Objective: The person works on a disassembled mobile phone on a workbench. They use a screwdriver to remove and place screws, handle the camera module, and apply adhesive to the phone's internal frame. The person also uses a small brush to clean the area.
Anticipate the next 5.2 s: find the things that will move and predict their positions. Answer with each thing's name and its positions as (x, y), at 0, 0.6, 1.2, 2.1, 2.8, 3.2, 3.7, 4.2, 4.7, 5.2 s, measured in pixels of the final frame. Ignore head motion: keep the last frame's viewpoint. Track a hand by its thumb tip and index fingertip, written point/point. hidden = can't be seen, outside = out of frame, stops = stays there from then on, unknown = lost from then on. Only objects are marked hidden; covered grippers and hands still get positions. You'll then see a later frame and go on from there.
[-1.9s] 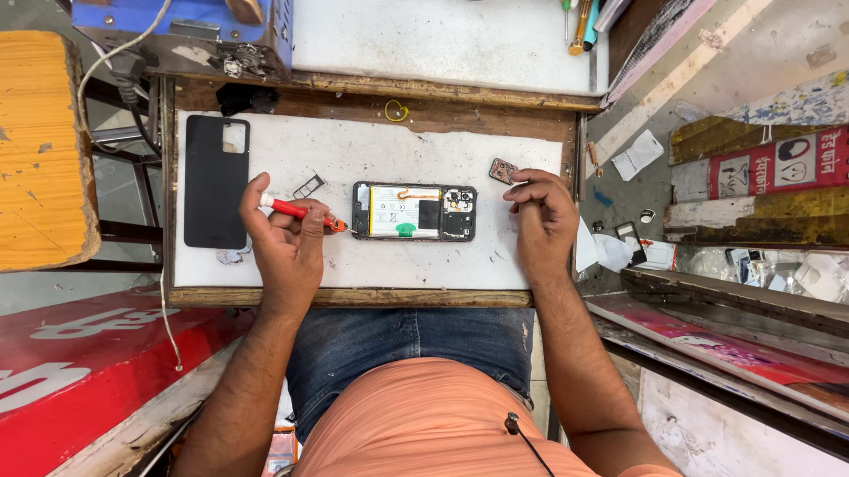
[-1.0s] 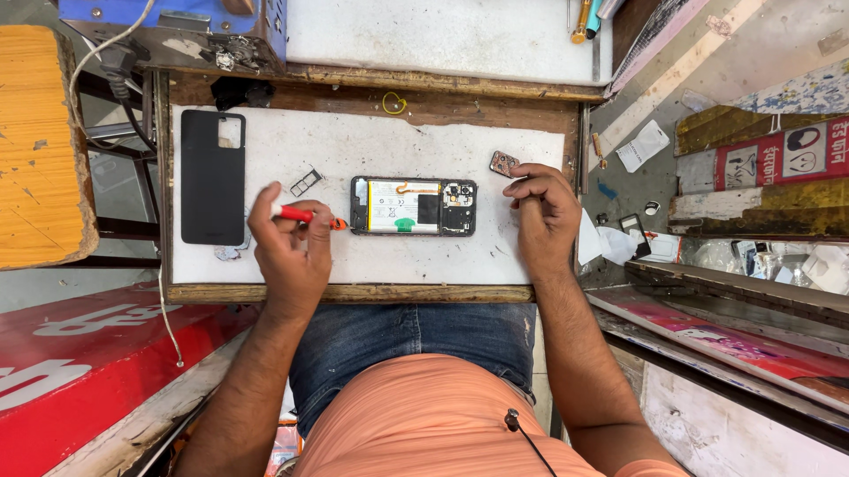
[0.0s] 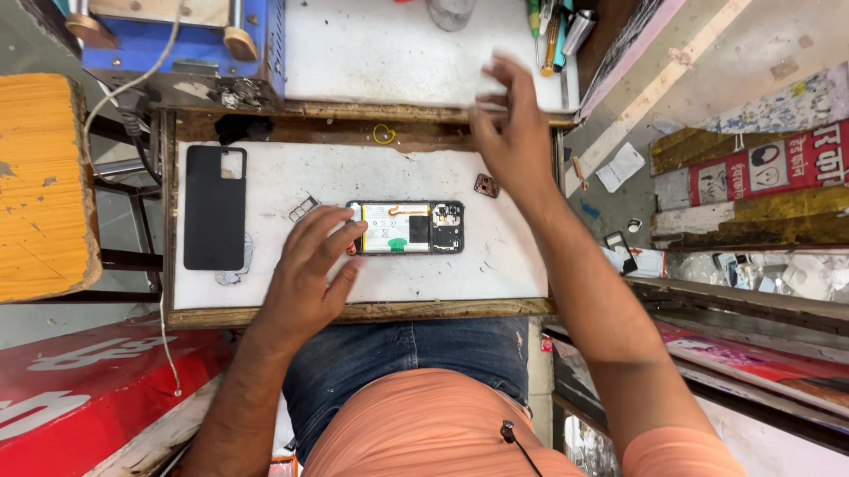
red precision screwdriver: (352, 248) hidden hidden hidden (237, 193) (253, 204) (256, 229) stops
opened phone with exposed battery: (406, 228) (406, 228) (406, 228) (406, 228) (406, 228) (406, 228) (407, 228) (411, 207) stops
clear spray bottle: (451, 11) outside outside (315, 3) stops
left hand: (355, 263)/(356, 230) (356, 253)/(365, 230) (353, 262)/(361, 239) (357, 264)/(355, 241) (251, 222)/(252, 197) (270, 233)/(259, 210) (370, 263)/(371, 194) (425, 275)/(392, 230) (231, 115)/(219, 104) (237, 110)/(229, 104)
right hand: (473, 104)/(494, 47) outside (418, 5)/outside (358, 66)/(359, 23) (519, 223)/(520, 210) (482, 198)/(486, 169) (497, 195)/(491, 172) (499, 197)/(486, 184) (500, 197)/(488, 187) (503, 198)/(490, 190)

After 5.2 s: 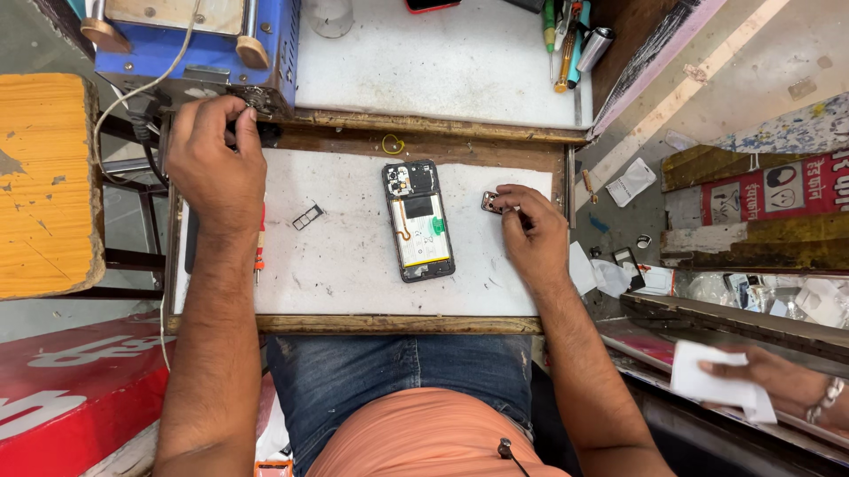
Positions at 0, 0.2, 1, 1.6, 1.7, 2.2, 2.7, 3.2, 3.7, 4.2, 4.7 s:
left hand: (247, 115)/(240, 109) (244, 104)/(236, 93) (249, 118)/(244, 106) (234, 109)/(227, 100) (227, 113)/(221, 102) (251, 111)/(233, 101) (255, 115)/(255, 123) (251, 117)/(257, 119) (251, 121)/(249, 115) stops

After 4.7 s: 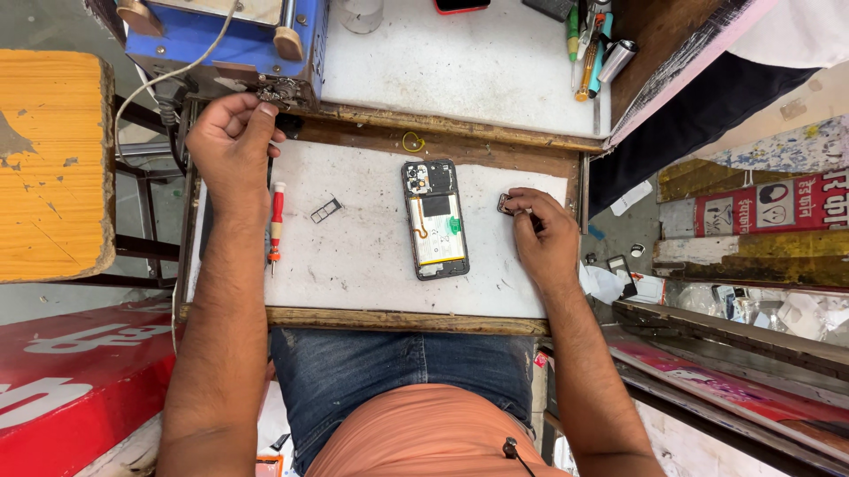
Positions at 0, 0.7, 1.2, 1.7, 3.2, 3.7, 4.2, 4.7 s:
red precision screwdriver: (276, 225) (276, 225) (276, 225) (286, 213) (408, 232) (431, 228) stops
left hand: (270, 105)/(267, 101) (272, 118)/(275, 116) (336, 220)/(331, 210) (296, 225)/(249, 179) (425, 232)/(389, 196) (446, 234)/(413, 193) stops
right hand: (523, 214)/(509, 203) (523, 215)/(509, 205) (519, 217)/(506, 206) (501, 237)/(486, 235) (486, 240)/(478, 230) (486, 245)/(478, 235) stops

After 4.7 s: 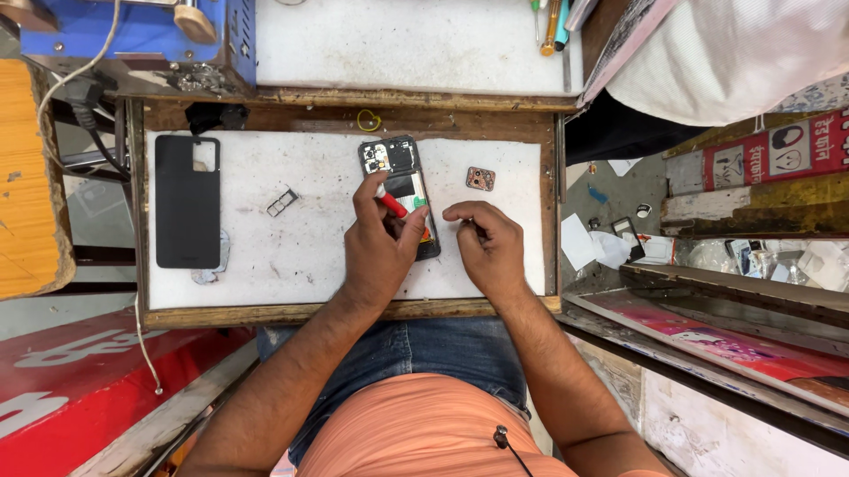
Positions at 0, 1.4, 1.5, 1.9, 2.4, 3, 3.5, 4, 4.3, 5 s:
red precision screwdriver: (399, 211) (437, 244) hidden hidden hidden hidden hidden (436, 242) (435, 246) (422, 240)
left hand: (424, 214)/(381, 175) (439, 271)/(461, 258) (441, 254)/(468, 242) (440, 264)/(470, 249) (447, 254)/(474, 243) (452, 262)/(482, 251) (453, 256)/(481, 245) (456, 254)/(483, 242) (456, 259)/(481, 246) (423, 240)/(421, 204)
right hand: (469, 224)/(451, 213) (467, 229)/(450, 215) (466, 228)/(449, 216) (458, 221)/(450, 210) (445, 236)/(433, 213) (439, 238)/(434, 212) (445, 236)/(434, 198) (445, 237)/(435, 196) (444, 240)/(438, 192) (449, 230)/(440, 194)

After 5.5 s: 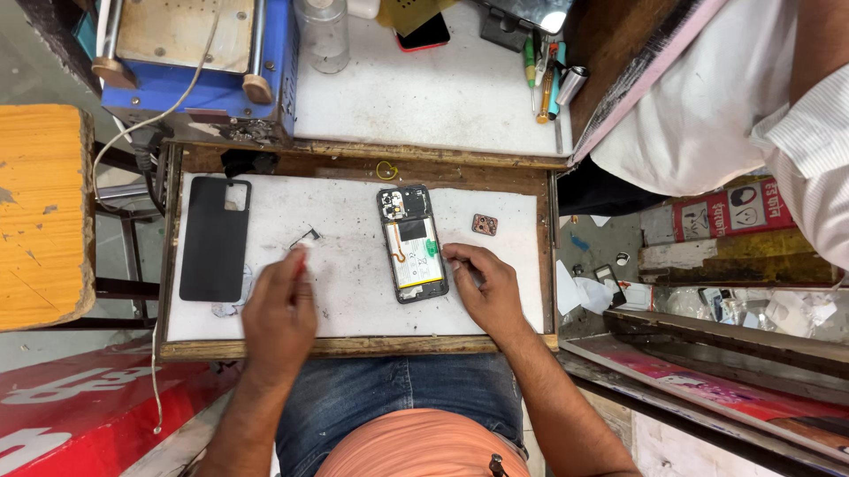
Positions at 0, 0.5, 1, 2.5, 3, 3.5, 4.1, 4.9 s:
red precision screwdriver: (300, 265) (213, 229) (248, 278) stops
left hand: (310, 270)/(306, 246) (226, 259)/(227, 229) (229, 182)/(218, 166) (255, 135)/(246, 130) (248, 138)/(240, 133) (236, 153)/(222, 148) (237, 150)/(227, 140) (241, 144)/(226, 131)
right hand: (455, 266)/(448, 248) (461, 289)/(451, 271) (463, 286)/(453, 273) (464, 283)/(454, 270) (461, 285)/(451, 274) (460, 287)/(452, 275) (461, 284)/(452, 273) (462, 279)/(453, 268)

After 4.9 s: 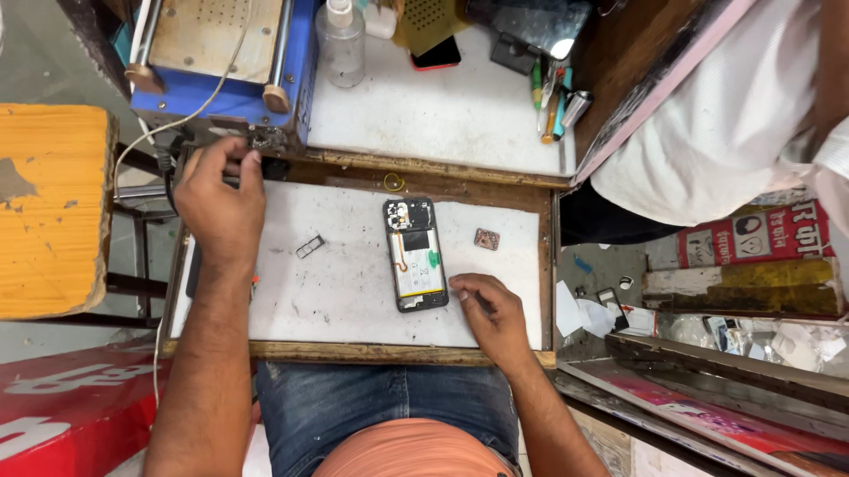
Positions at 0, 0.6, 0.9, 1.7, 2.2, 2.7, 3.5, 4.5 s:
left hand: (256, 151)/(242, 138) (264, 139)/(248, 133) (264, 141)/(251, 136) (253, 122)/(262, 140) (253, 139)/(252, 130) (268, 144)/(252, 129) (266, 135)/(246, 133) (267, 138)/(238, 137)

